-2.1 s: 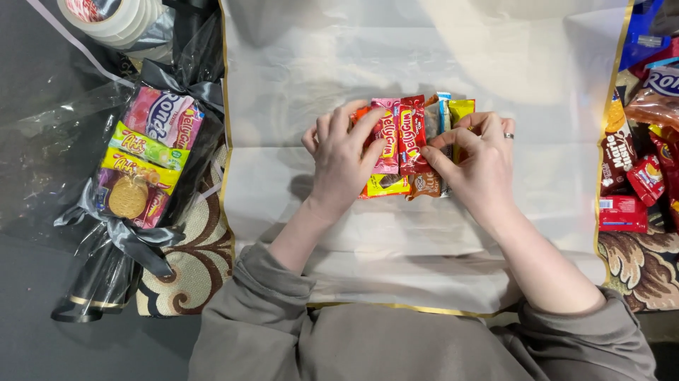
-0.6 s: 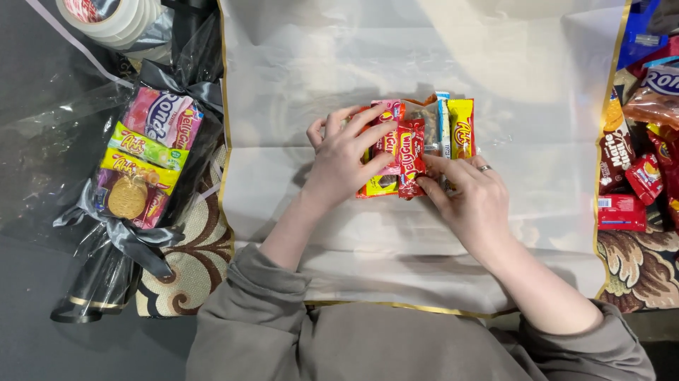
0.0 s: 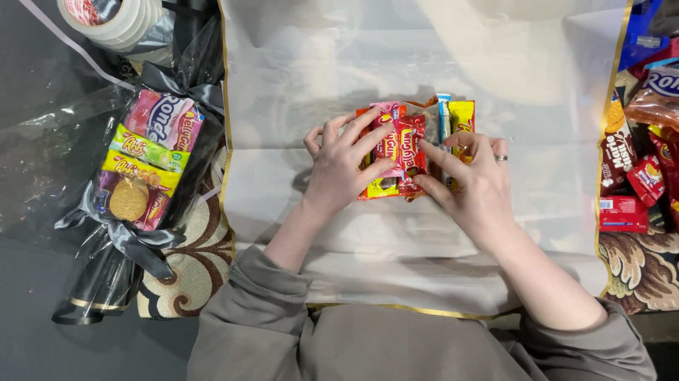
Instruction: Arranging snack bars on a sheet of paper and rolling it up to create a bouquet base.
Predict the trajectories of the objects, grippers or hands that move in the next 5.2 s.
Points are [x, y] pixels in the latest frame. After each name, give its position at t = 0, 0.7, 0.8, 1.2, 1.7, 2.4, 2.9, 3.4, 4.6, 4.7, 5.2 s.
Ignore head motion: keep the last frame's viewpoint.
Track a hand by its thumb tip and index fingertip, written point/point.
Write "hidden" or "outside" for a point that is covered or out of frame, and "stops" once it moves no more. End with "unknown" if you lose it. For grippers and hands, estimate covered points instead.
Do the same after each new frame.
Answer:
left hand: [394, 160]/[391, 126] [388, 164]/[383, 123] [390, 168]/[384, 126] [390, 170]/[387, 127] [374, 161]/[372, 123] [382, 174]/[371, 121] [393, 173]/[384, 119] [359, 169]/[364, 141] [353, 192]/[362, 173] [360, 195]/[369, 176] [372, 197]/[380, 179]
right hand: [420, 174]/[424, 142] [485, 155]/[504, 116] [481, 162]/[500, 118] [411, 193]/[417, 125] [513, 137]/[515, 120] [448, 192]/[468, 137] [404, 187]/[412, 134] [678, 71]/[668, 63] [656, 104]/[651, 108] [656, 97]/[648, 108] [630, 112]/[641, 129]

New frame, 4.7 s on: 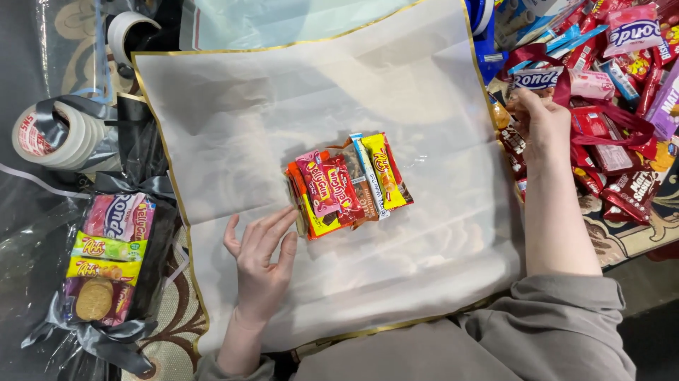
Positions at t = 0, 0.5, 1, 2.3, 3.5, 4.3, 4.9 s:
strip of clear tape: hidden [496, 76] hidden [326, 174] [323, 190] stops
left hand: [294, 234]/[298, 216] [304, 233]/[306, 216] [303, 229]/[307, 215] [289, 185]/[294, 183] [300, 202]/[300, 200] stops
right hand: [515, 95]/[514, 104] [507, 110]/[519, 121] [542, 108]/[540, 111] [361, 166]/[365, 164] [344, 181]/[353, 180] [340, 178]/[347, 177] [347, 179]/[353, 178]

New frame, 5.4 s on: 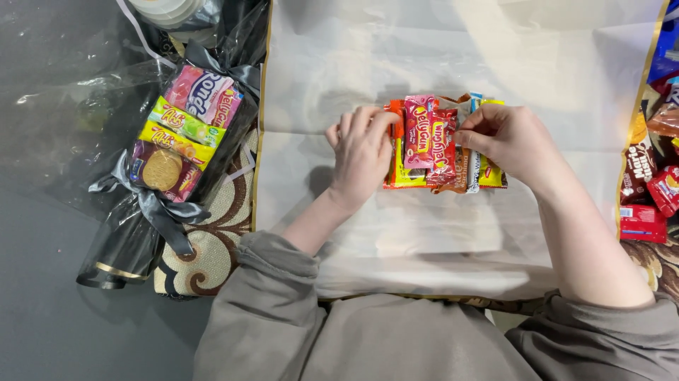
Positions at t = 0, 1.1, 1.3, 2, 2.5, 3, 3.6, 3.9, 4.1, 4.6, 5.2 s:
white gold-edged wrapping paper: [446, 129] [446, 129] [446, 129] [446, 129] [444, 140] [448, 145] [444, 143] [445, 143] [444, 144] [445, 138] [440, 126]
left hand: [387, 135]/[397, 122] [412, 154]/[437, 121] [411, 154]/[432, 117] [405, 177]/[405, 135] [360, 301]/[366, 276] [339, 272]/[353, 272] [355, 275]/[348, 255] [343, 313]/[350, 248] [328, 308]/[351, 255] [292, 240]/[287, 244] [378, 240]/[377, 209]
right hand: [457, 137]/[463, 139] [460, 143]/[467, 132] [465, 145]/[471, 137] [474, 199]/[459, 181] [450, 308]/[444, 274] [431, 313]/[439, 273] [437, 330]/[422, 282] [431, 325]/[419, 282] [447, 294]/[410, 280] [495, 277]/[488, 261] [490, 220]/[507, 208]

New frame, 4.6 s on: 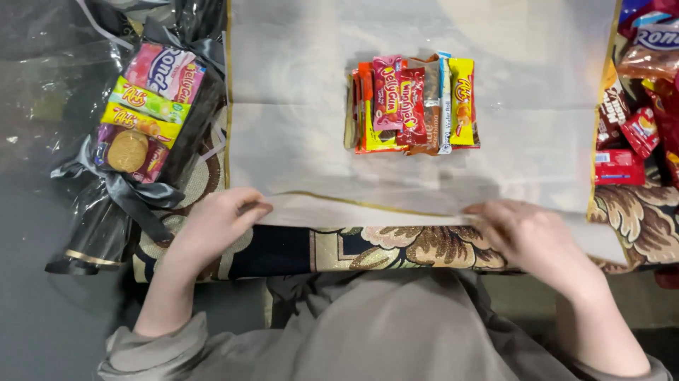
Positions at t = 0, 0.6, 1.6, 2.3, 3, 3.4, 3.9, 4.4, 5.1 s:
white gold-edged wrapping paper: [414, 90] [411, 84] [410, 82] [410, 81] [410, 85] [411, 77] stops
left hand: [268, 209]/[264, 214] [358, 204]/[353, 172] [357, 190]/[349, 153] [295, 183]/[283, 142] [279, 201]/[278, 195] [277, 169]/[267, 172] [278, 152]/[267, 154] [347, 199]/[357, 162] [353, 208]/[360, 165]
right hand: [476, 226]/[469, 211] [470, 174]/[484, 158] [422, 211]/[428, 163] [525, 173]/[554, 132] [536, 210]/[532, 187] [550, 175]/[544, 168] [529, 150]/[540, 147] [533, 141]/[547, 138] [398, 200]/[394, 164]

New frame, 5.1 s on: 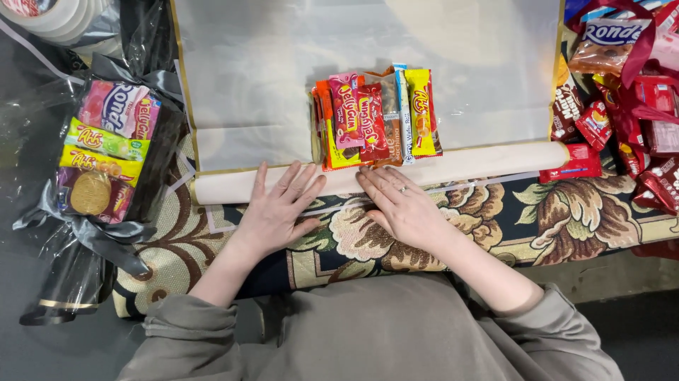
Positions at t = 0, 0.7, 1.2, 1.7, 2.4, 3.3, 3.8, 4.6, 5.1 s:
white gold-edged wrapping paper: [371, 87] [369, 85] [371, 85] [369, 84] [369, 83] [370, 82] [368, 80] [367, 74] [365, 56]
left hand: [323, 225]/[327, 181] [318, 191]/[318, 177] [322, 176]/[318, 173] [321, 168]/[322, 174] [368, 164]/[376, 161] [369, 160]/[373, 159] stops
right hand: [365, 214]/[359, 179] [433, 182]/[430, 162] [440, 160]/[441, 158] [409, 162]/[407, 155] [404, 164]/[401, 153] [411, 161]/[410, 156] [437, 154]/[438, 142] [382, 156]/[383, 155] [596, 3]/outside

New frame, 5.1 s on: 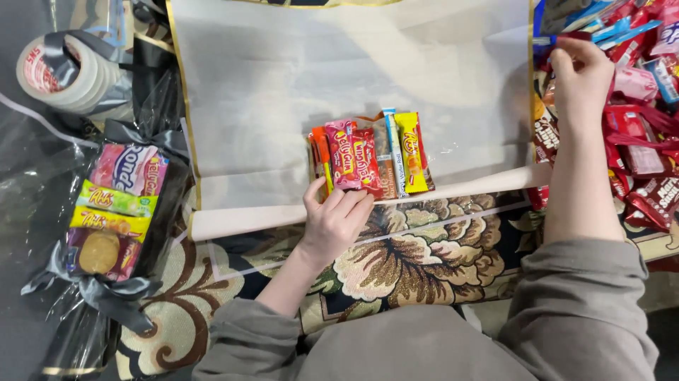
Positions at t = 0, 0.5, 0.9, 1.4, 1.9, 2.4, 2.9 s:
white gold-edged wrapping paper: [359, 111] [358, 112] [355, 113] [357, 114] [358, 116] [357, 125] [357, 125]
strip of clear tape: hidden hidden [538, 47] [537, 53] [480, 132] [384, 205] [379, 205]
right hand: [558, 53]/[554, 43] [545, 24]/[554, 34] [539, 60]/[543, 68] [538, 60]/[538, 61] [481, 134]/[482, 128] [390, 212]/[383, 197] [386, 211]/[376, 196]

